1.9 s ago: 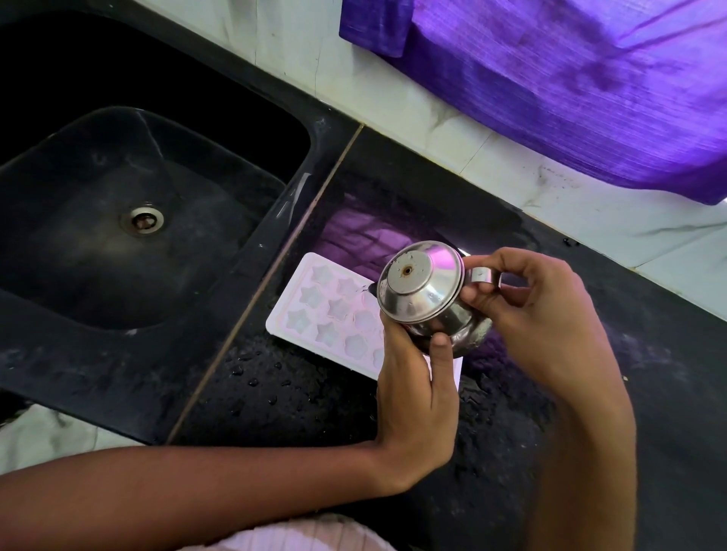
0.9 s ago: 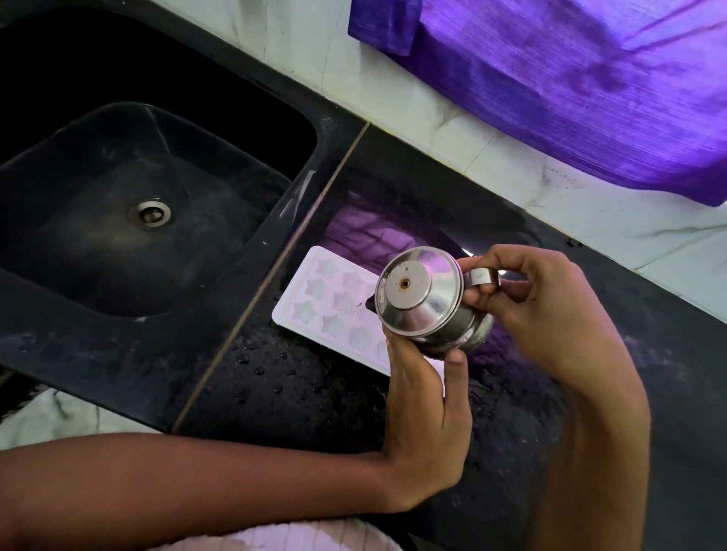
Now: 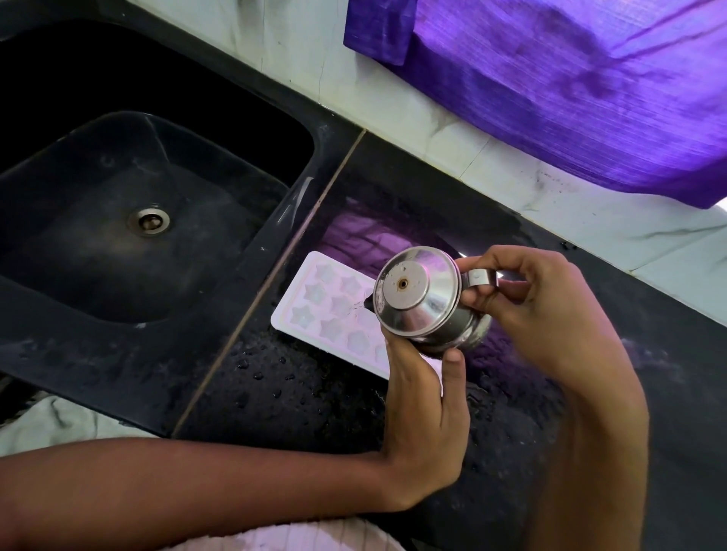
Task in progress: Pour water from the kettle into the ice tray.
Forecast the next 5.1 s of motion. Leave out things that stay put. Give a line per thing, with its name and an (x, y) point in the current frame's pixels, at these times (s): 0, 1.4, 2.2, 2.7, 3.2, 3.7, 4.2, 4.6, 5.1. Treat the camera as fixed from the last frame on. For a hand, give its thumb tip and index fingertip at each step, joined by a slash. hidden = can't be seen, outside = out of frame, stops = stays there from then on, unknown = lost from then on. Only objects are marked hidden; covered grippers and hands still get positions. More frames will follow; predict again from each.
small steel kettle: (429, 302) (396, 247) (395, 246) (399, 242) (397, 253) (397, 268) (398, 264) (390, 272) (388, 286)
left hand: (460, 342)/(400, 282) (413, 274)/(380, 234) (412, 272)/(383, 235) (415, 271)/(385, 227) (413, 282)/(377, 238) (416, 295)/(381, 266) (422, 293)/(376, 248) (422, 310)/(360, 258) (428, 323)/(366, 276)
right hand: (457, 292)/(453, 286) (419, 249)/(418, 240) (418, 245)/(413, 229) (425, 246)/(422, 238) (423, 251)/(414, 240) (416, 258)/(413, 252) (425, 258)/(419, 246) (419, 264)/(415, 261) (408, 270)/(410, 268)

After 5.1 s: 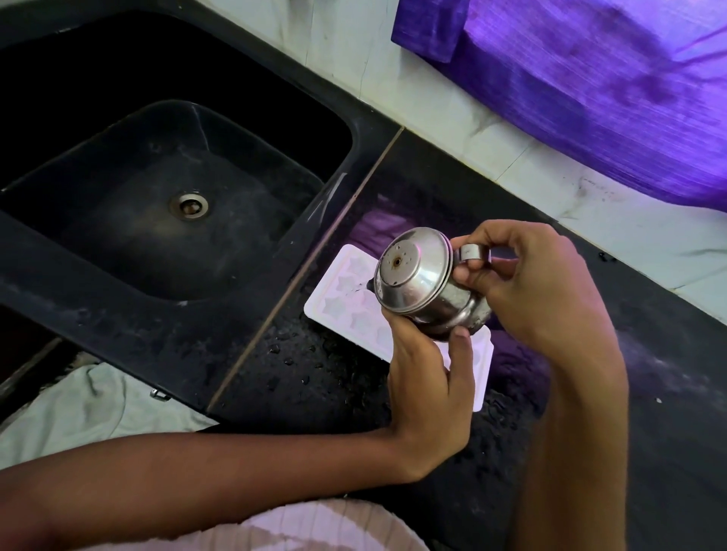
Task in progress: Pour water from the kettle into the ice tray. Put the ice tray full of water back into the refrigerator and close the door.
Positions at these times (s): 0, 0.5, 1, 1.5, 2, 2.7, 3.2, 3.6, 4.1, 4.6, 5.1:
small steel kettle: (429, 282) (430, 281) (431, 275) (447, 248) (458, 194) (440, 173) (440, 171) (440, 180) stops
white ice tray: (386, 324) (386, 324) (386, 324) (386, 324) (386, 324) (386, 324) (386, 324) (386, 324) (403, 325) (401, 321) (370, 313)
left hand: (466, 323)/(404, 271) (467, 323)/(408, 273) (465, 317)/(398, 260) (479, 284)/(410, 228) (481, 209)/(436, 181) (455, 189)/(416, 150) (450, 183)/(407, 142) (335, 212)/(311, 181) (308, 282)/(316, 269) (300, 302)/(315, 281) (253, 303)/(275, 276)
right hand: (449, 268)/(453, 266) (453, 266)/(456, 265) (467, 271)/(465, 268) (484, 262)/(499, 272) (478, 215)/(487, 197) (458, 195)/(457, 188) (458, 201)/(472, 183) (511, 297)/(522, 280) (484, 378)/(501, 357) (476, 388)/(479, 368) (452, 373)/(458, 346)

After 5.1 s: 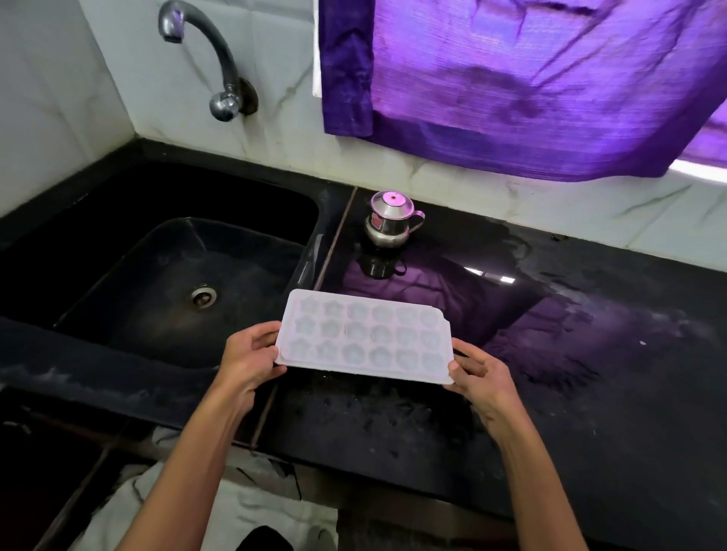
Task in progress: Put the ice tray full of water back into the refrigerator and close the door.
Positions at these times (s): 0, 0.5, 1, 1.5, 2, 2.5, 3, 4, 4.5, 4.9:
white ice tray: (367, 335) (201, 355) outside hidden hidden hidden hidden hidden hidden hidden
left hand: (271, 351)/(283, 326) (61, 440)/(65, 399) unknown
right hand: (446, 365)/(446, 342) (307, 347)/(299, 319) outside unknown

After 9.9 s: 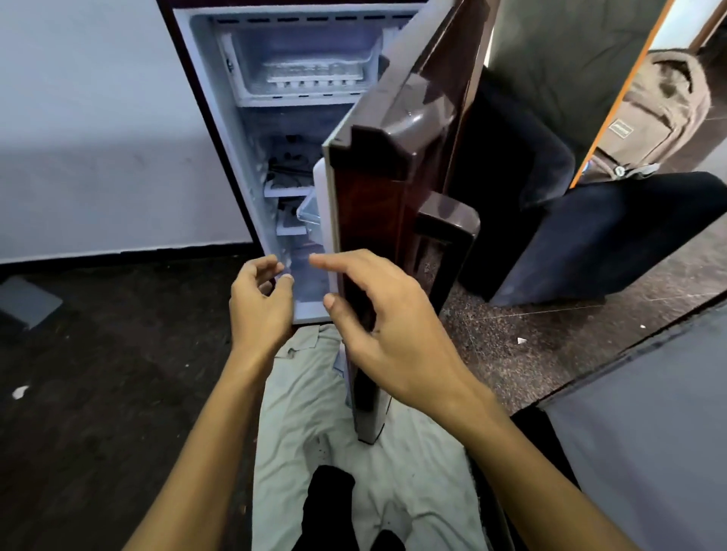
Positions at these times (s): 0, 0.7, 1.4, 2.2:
maroon refrigerator door: (392, 210) (370, 196) (357, 171) (354, 164)
left hand: (285, 275)/(281, 257) (256, 264)/(254, 239) (216, 225)/(216, 202) (223, 182)/(226, 173)
right hand: (327, 293)/(310, 255) (331, 244)/(349, 204) (233, 178)/(244, 158) (207, 136)/(206, 125)

